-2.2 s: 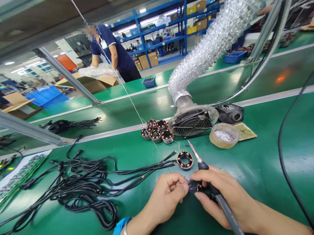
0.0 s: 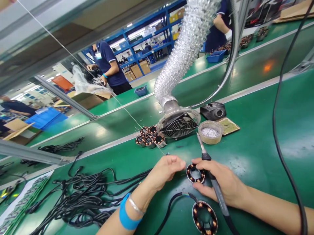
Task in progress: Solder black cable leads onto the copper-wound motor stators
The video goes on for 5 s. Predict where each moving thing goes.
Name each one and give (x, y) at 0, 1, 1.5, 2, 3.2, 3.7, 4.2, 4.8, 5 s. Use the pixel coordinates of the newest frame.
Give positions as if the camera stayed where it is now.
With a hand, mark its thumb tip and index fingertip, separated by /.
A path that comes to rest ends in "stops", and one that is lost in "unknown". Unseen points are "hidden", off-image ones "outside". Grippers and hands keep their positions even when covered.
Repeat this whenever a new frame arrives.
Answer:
soldering iron: (214, 181) hidden hidden (216, 172) (199, 168) (194, 173) (190, 178) (198, 175) (196, 178)
copper-wound stator: (196, 173) hidden hidden (194, 180) hidden hidden hidden (187, 180) (188, 179)
black cable: hidden (107, 211) outside (105, 211) (131, 195) (131, 194) (132, 194) (137, 185) (137, 185)
left hand: (189, 164)/(183, 170) (144, 185)/(150, 186) outside (160, 182)/(157, 187) (176, 176)/(181, 181) (178, 176)/(181, 174) (173, 167)/(175, 176) (181, 178)/(181, 182) (180, 177)/(178, 183)

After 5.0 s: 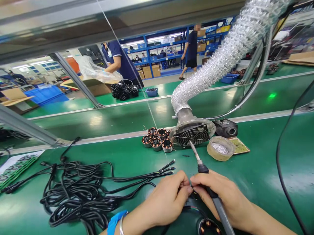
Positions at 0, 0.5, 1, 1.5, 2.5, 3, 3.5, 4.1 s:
soldering iron: (212, 192) (218, 184) (238, 184) (236, 185) (231, 199) (232, 194) (217, 192) (215, 194)
copper-wound stator: (200, 191) (203, 187) (203, 185) (203, 185) (203, 185) (203, 185) (199, 185) hidden
left hand: (190, 187)/(186, 193) (189, 175)/(185, 181) (186, 172)/(185, 178) (187, 173)/(186, 178) (188, 173)/(186, 180) (189, 173)/(186, 179) (190, 178)/(187, 186) (190, 177)/(186, 185)
right hand: (199, 187)/(192, 183) (203, 176)/(197, 172) (222, 177)/(215, 172) (219, 178)/(215, 176) (220, 189)/(211, 183) (219, 186)/(211, 172) (200, 181)/(192, 181) (199, 184)/(191, 178)

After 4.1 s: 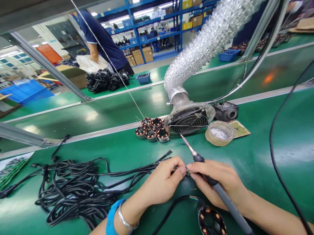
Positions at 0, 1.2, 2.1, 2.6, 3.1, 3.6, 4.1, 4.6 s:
soldering iron: (215, 185) (249, 183) (246, 206) (249, 203) (248, 204) (250, 201) (246, 188) (224, 190)
black cable: (136, 180) (140, 180) (141, 180) (141, 179) (141, 179) (142, 179) (141, 179) (140, 174)
right hand: (197, 175)/(188, 170) (224, 173)/(212, 160) (230, 196)/(216, 189) (234, 196)/(219, 188) (231, 196)/(217, 188) (232, 194)/(219, 186) (224, 176)/(216, 164) (203, 178)/(196, 176)

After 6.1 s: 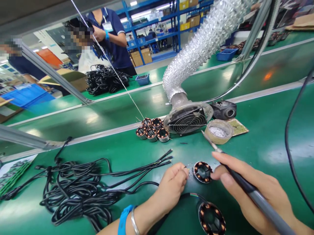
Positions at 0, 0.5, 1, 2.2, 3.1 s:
soldering iron: (243, 183) (244, 201) (235, 211) (211, 183) (213, 180)
copper-wound stator: (203, 172) (202, 173) (202, 173) (195, 173) hidden
black cable: (142, 185) (143, 184) (143, 184) (141, 182) (140, 177)
left hand: (193, 168)/(184, 177) (192, 171)/(184, 179) (191, 170)/(184, 181) (190, 167)/(184, 176) (191, 166)/(186, 171)
right hand: (222, 176)/(210, 160) (230, 195)/(218, 191) (223, 201)/(212, 190) (199, 172)/(191, 172) (200, 173)/(194, 171)

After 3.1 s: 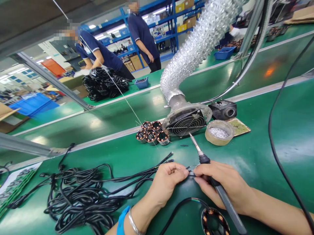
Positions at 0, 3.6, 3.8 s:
soldering iron: (214, 184) (147, 154) (127, 119)
copper-wound stator: (215, 223) (142, 166) (126, 121)
copper-wound stator: hidden (127, 144) (127, 126)
black cable: (174, 211) (13, 138) (48, 99)
black cable: (140, 183) (10, 145) (47, 102)
left hand: (192, 170)/(187, 175) outside (44, 109)/(34, 104)
right hand: (201, 177)/(195, 175) (127, 147)/(125, 146) (122, 120)/(117, 115)

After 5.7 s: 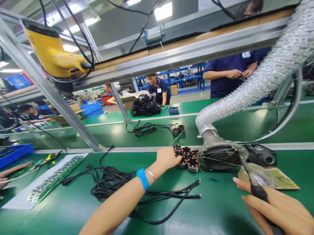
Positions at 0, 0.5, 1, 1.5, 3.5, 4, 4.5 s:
soldering iron: hidden (287, 216) (274, 231) outside hidden hidden hidden
copper-wound stator: (178, 151) (193, 179) (246, 222) outside hidden hidden hidden
copper-wound stator: hidden (183, 168) (218, 196) stops
black cable: (155, 222) (155, 222) (155, 222) (155, 222) (155, 222) (148, 217) (152, 215)
left hand: (181, 157)/(175, 157) (187, 175)/(181, 177) (212, 217)/(218, 216) (214, 212)/(222, 214) outside/(206, 225) (189, 206)/(192, 192) (201, 219)/(192, 218)

